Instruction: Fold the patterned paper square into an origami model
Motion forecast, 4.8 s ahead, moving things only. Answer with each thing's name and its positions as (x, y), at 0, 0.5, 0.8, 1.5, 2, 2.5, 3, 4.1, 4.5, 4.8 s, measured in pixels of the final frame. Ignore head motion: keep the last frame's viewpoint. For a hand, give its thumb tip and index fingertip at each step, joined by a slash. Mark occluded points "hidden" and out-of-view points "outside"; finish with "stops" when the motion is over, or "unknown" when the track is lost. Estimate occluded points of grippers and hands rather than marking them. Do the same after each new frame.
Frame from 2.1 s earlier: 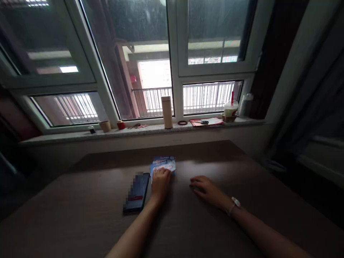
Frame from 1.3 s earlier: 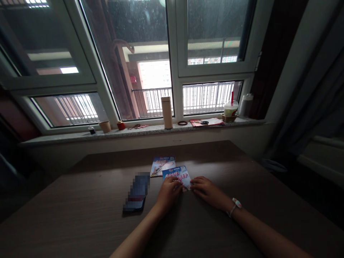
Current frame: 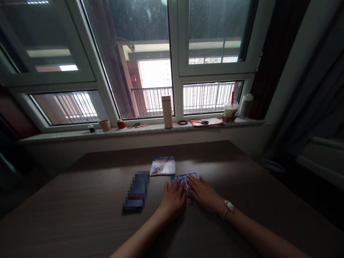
right hand: (190, 192)/(185, 181) (189, 194)/(188, 179) (192, 190)/(193, 176) (192, 192)/(191, 177) (194, 192)/(191, 176) (197, 205)/(190, 190) (197, 192)/(196, 193) (194, 189)/(192, 187) (195, 189)/(191, 185) (194, 188)/(191, 184)

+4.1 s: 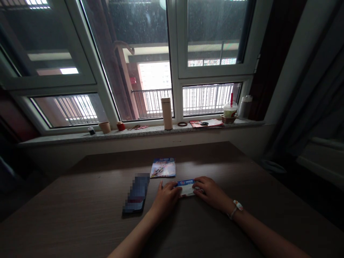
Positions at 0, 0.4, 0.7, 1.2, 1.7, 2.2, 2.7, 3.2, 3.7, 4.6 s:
left hand: (178, 192)/(182, 190) (177, 192)/(182, 188) (177, 191)/(182, 187) (177, 189)/(182, 186) (180, 194)/(183, 188) (179, 192)/(182, 187) (179, 192)/(183, 187) (186, 197)/(187, 190) (186, 200)/(189, 196) (184, 199)/(186, 192)
right hand: (195, 191)/(193, 189) (195, 191)/(191, 187) (195, 190)/(191, 185) (194, 189)/(191, 184) (195, 191)/(191, 185) (194, 191)/(191, 185) (195, 190)/(191, 185) (195, 187)/(193, 185) (195, 187)/(190, 183) (195, 187)/(189, 183)

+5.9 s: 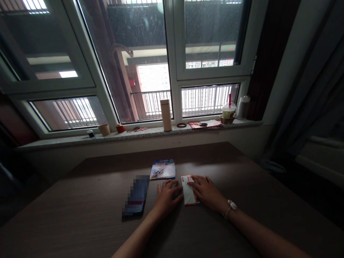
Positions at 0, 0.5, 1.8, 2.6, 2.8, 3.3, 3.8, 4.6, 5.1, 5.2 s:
left hand: (182, 197)/(184, 189) (182, 197)/(183, 188) (184, 192)/(184, 183) (184, 192)/(184, 184) (184, 192)/(184, 184) (185, 192)/(185, 180) stops
right hand: (195, 190)/(187, 184) (195, 190)/(187, 184) (195, 190)/(187, 183) (194, 189)/(187, 181) (194, 189)/(187, 181) (194, 189)/(189, 179) (195, 184)/(189, 180) (196, 192)/(191, 189) (201, 205)/(191, 187) (201, 205)/(191, 186)

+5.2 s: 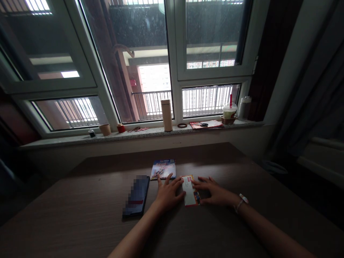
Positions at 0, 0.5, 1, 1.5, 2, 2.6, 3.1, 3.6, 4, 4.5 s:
left hand: (185, 193)/(185, 181) (184, 193)/(189, 185) (189, 199)/(189, 185) stops
right hand: (201, 206)/(192, 187) (199, 205)/(194, 191) (200, 200)/(195, 192) (198, 187)/(196, 183) (197, 182)/(194, 176) (196, 181)/(192, 176) (195, 186)/(193, 178) (198, 197)/(194, 179) (200, 206)/(195, 181) (199, 194)/(196, 187)

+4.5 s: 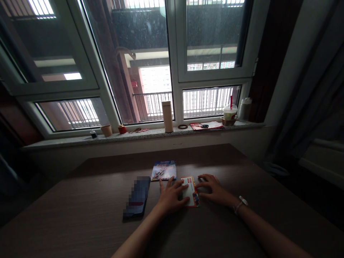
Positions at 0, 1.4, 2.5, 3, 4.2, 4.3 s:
right hand: (199, 195)/(196, 188) (196, 180)/(193, 175) (195, 187)/(193, 179) (198, 200)/(194, 181) (198, 192)/(196, 185) (198, 193)/(196, 188)

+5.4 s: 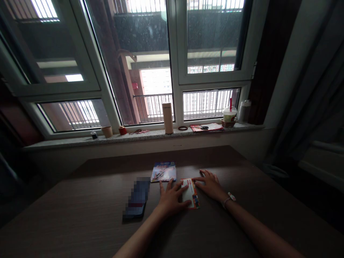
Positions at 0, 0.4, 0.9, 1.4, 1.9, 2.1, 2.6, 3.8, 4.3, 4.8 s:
right hand: (196, 182)/(194, 179) (196, 182)/(193, 177) (196, 182)/(193, 177) (195, 184)/(193, 180) (195, 195)/(194, 180) (197, 202)/(194, 180) (201, 209)/(195, 181) (197, 186)/(194, 183) (196, 182)/(192, 178) (196, 180)/(192, 176)

